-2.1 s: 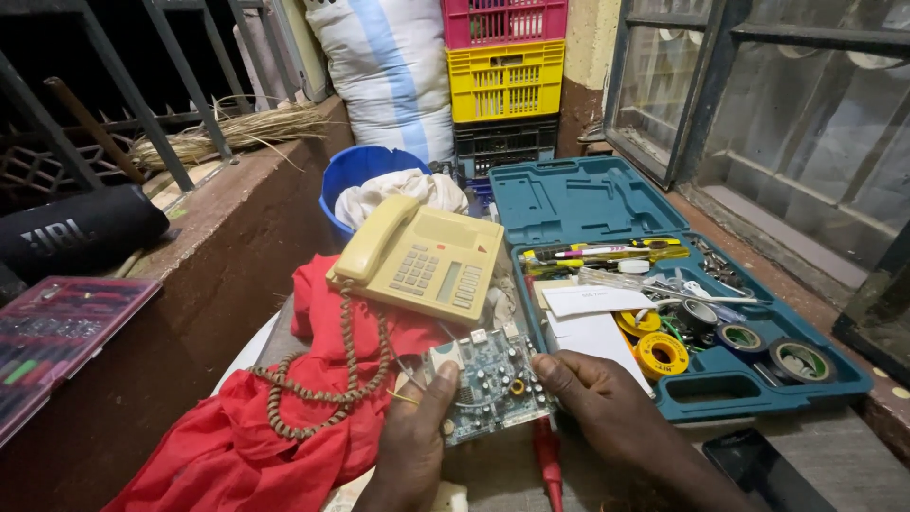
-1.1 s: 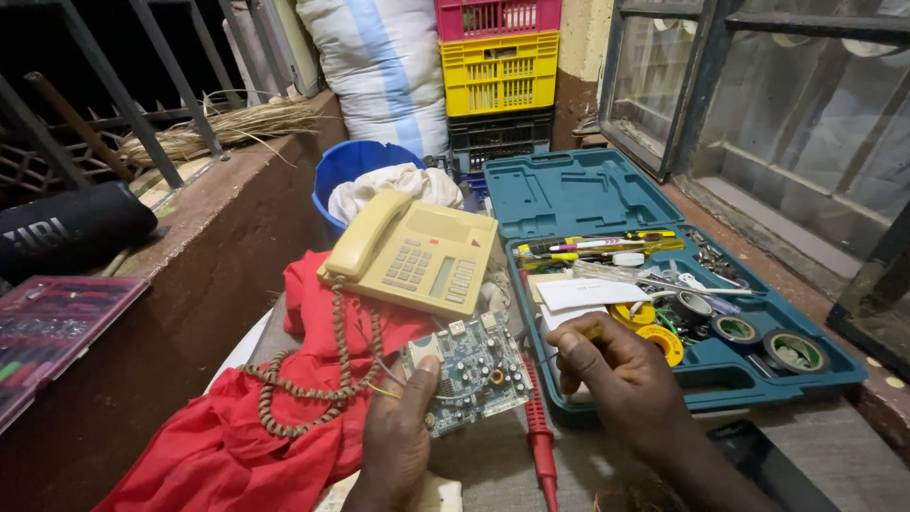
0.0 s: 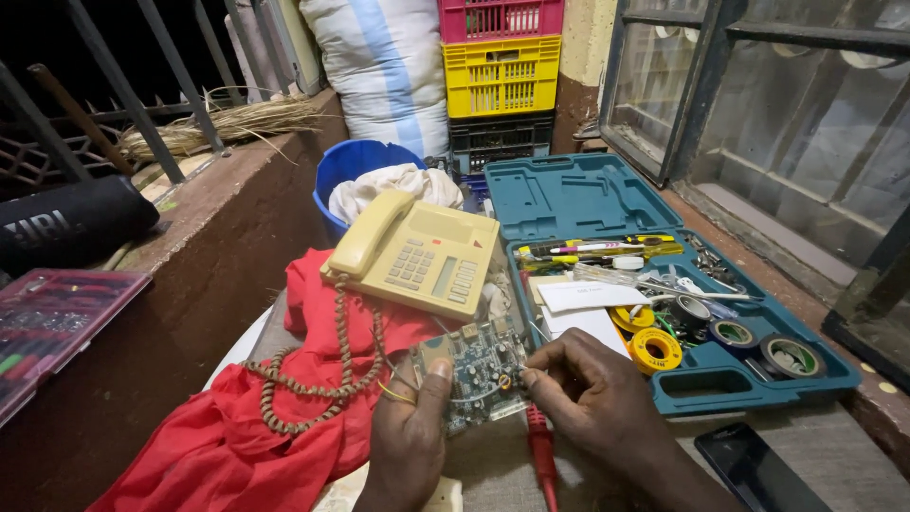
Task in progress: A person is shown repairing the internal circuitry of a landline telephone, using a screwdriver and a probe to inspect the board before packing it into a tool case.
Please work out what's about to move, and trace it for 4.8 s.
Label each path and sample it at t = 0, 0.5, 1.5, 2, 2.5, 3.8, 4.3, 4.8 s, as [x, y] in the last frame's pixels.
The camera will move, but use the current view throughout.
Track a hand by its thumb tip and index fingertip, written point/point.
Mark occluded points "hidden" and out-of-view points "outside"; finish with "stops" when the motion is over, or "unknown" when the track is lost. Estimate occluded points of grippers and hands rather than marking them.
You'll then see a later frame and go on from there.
small yellow screwdriver: [557, 356] [588, 343] [564, 370] [567, 360] [567, 355] stops
left hand: [439, 367]/[463, 366] [440, 370]/[463, 355] [427, 361]/[450, 354] [424, 364]/[450, 361] [424, 361]/[451, 355] [424, 362]/[450, 354] [429, 367]/[455, 354] [435, 367]/[455, 347]
right hand: [533, 382]/[533, 386] [571, 349]/[551, 327] [554, 388]/[538, 387] [559, 381]/[544, 376] [559, 378]/[546, 367] [558, 369]/[539, 357] [554, 366]/[533, 350] [554, 361]/[533, 344]

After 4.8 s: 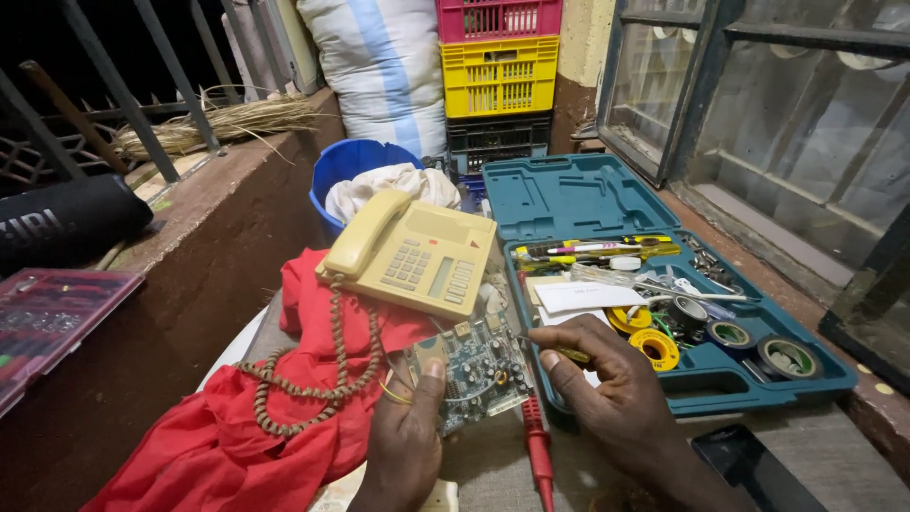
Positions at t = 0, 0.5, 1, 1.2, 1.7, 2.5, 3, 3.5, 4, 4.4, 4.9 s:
green circuit board: [471, 374] [472, 376] [477, 383] stops
small yellow screwdriver: [563, 350] [564, 349] [574, 345] [578, 344] [580, 340] stops
left hand: [430, 368]/[451, 347] [435, 370]/[457, 351] [437, 373]/[461, 357] [435, 374]/[460, 358] [427, 373]/[455, 368] [435, 373]/[461, 374] [441, 372]/[472, 359] [442, 368]/[469, 348] stops
right hand: [550, 362]/[530, 345] [552, 361]/[531, 346] [568, 353]/[544, 347] [573, 350]/[553, 345] [583, 342]/[564, 335] [580, 342]/[572, 336] [556, 364]/[564, 352] [567, 349]/[569, 339] [561, 355]/[570, 350] [567, 352]/[571, 341] [573, 344]/[574, 341]

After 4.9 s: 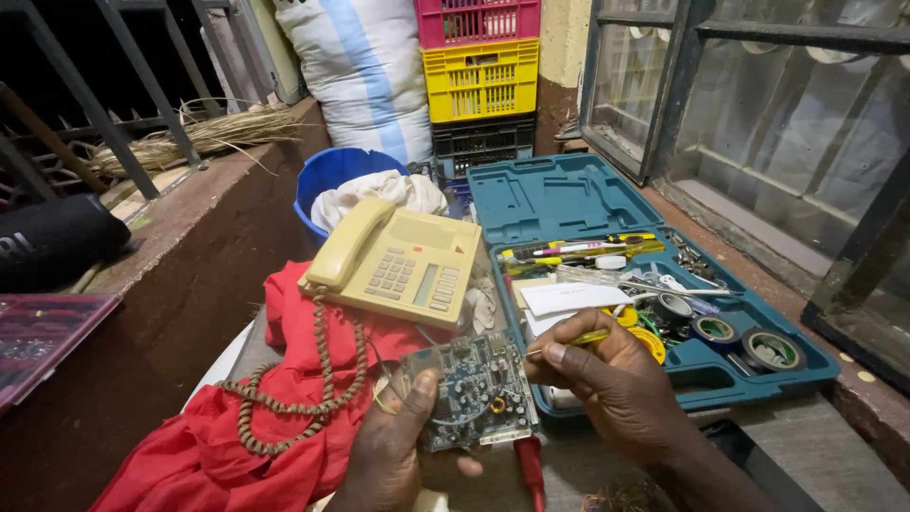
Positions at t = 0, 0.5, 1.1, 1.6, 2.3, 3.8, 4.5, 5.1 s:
thin grey and yellow wire: [421, 414] [424, 414] [426, 416] [426, 415] [426, 416] [433, 420] stops
left hand: [430, 379]/[459, 355] [430, 378]/[459, 359] [434, 380]/[458, 358] [432, 381]/[457, 358] [431, 381]/[453, 361] [434, 382]/[458, 359] [443, 388]/[468, 371] [444, 387]/[469, 372]
right hand: [559, 348]/[560, 345] [551, 354]/[557, 350] [544, 358]/[550, 354] [559, 343]/[561, 328] [547, 349]/[543, 336] [547, 348]/[545, 334] [545, 352]/[524, 351] [541, 353]/[525, 376]

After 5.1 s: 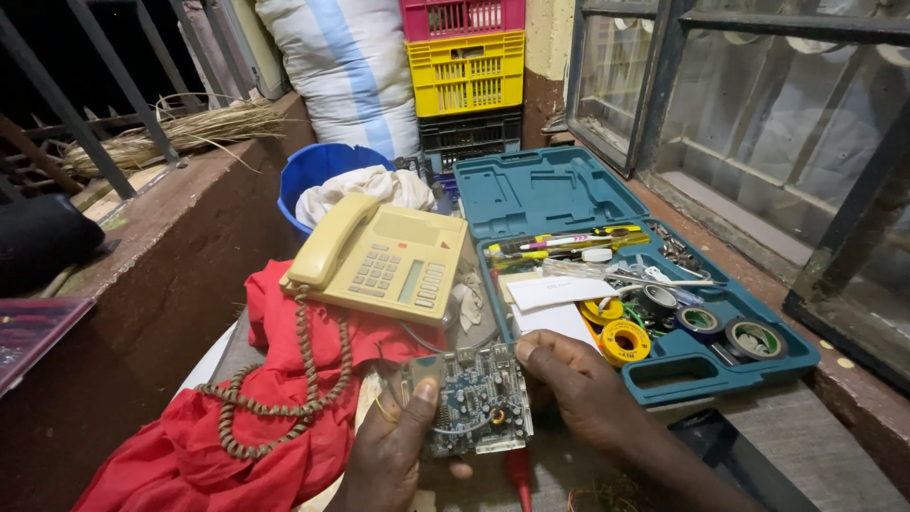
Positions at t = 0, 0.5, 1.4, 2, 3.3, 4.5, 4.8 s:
green circuit board: [468, 402] [464, 398] [479, 366] [482, 379] [446, 443] stops
small yellow screwdriver: hidden hidden hidden hidden hidden [544, 331] [530, 363]
thin grey and yellow wire: [424, 424] [418, 419] hidden hidden [437, 388] [452, 387] [441, 386]
left hand: [430, 385]/[456, 369] [424, 382]/[447, 359] [420, 377]/[428, 376] [402, 381]/[442, 370] [360, 437]/[351, 421] [400, 381]/[405, 375] [388, 382]/[393, 383]
right hand: [527, 349]/[512, 372] [504, 375]/[495, 390] [536, 347]/[522, 360] [532, 356]/[520, 370] [500, 391]/[481, 360] [547, 359]/[537, 307] [535, 358]/[539, 318]

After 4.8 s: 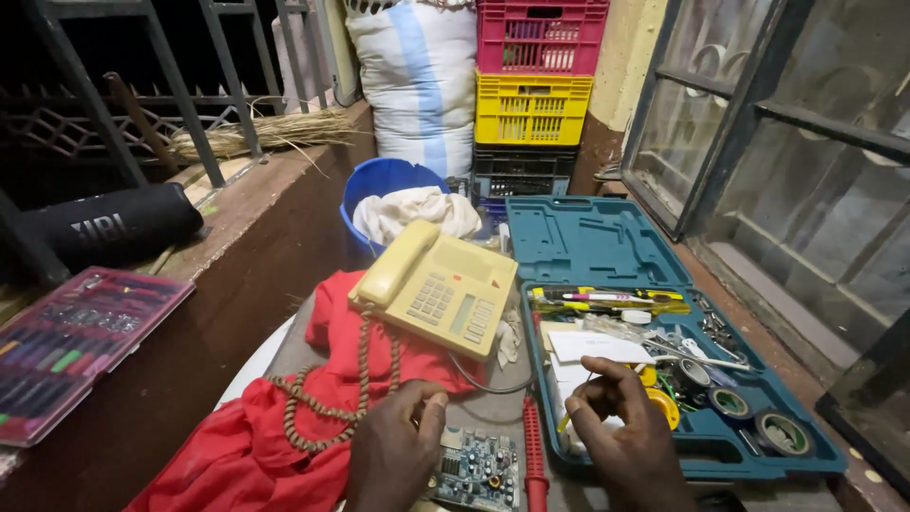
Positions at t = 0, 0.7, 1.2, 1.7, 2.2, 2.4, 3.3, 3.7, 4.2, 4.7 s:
thin grey and yellow wire: [483, 418] [487, 417] [487, 418] [494, 422] [492, 424] [485, 412] [493, 406] [499, 415] [509, 410] [512, 407]
left hand: [437, 406]/[440, 406] [442, 406]/[445, 407] [457, 419]/[460, 405] [483, 468]/[484, 471] [464, 413]/[476, 396] [449, 415]/[460, 399] [454, 420]/[470, 398] [465, 429]/[482, 412] [467, 416]/[478, 416] [444, 408]/[465, 395]
right hand: [574, 410]/[581, 371] [572, 412]/[578, 368] [574, 412]/[567, 370] [571, 418]/[565, 368] [562, 442]/[536, 381] [558, 454]/[515, 434] [539, 432]/[535, 437] [529, 437]/[520, 419] [542, 430]/[534, 432] [547, 427]/[537, 429]

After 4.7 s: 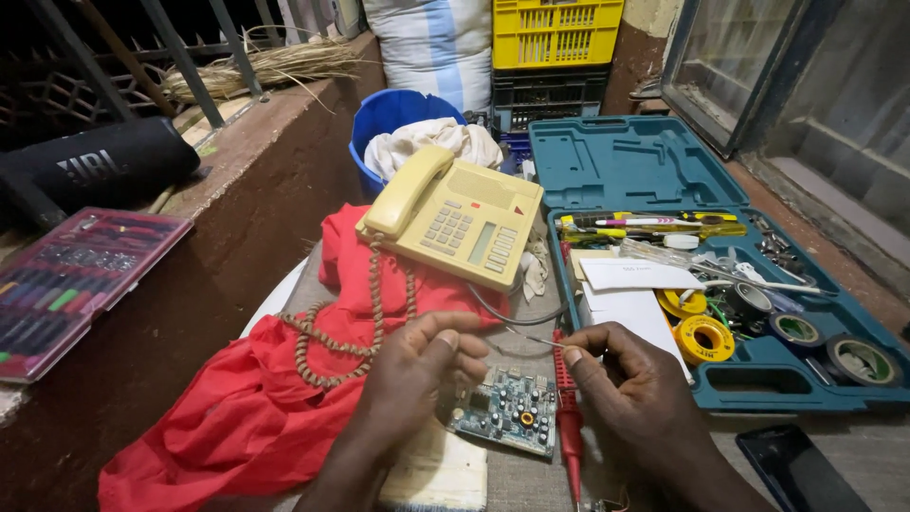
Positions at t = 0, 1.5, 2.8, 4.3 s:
thin grey and yellow wire: [532, 338] [525, 367] [538, 360] hidden
left hand: [456, 339]/[479, 327] [497, 361]/[504, 354] [533, 383]/[537, 384] [446, 362]/[466, 360]
right hand: [570, 357]/[560, 361] [551, 392]/[546, 390] [555, 386]/[538, 364] [670, 275]/[627, 274]

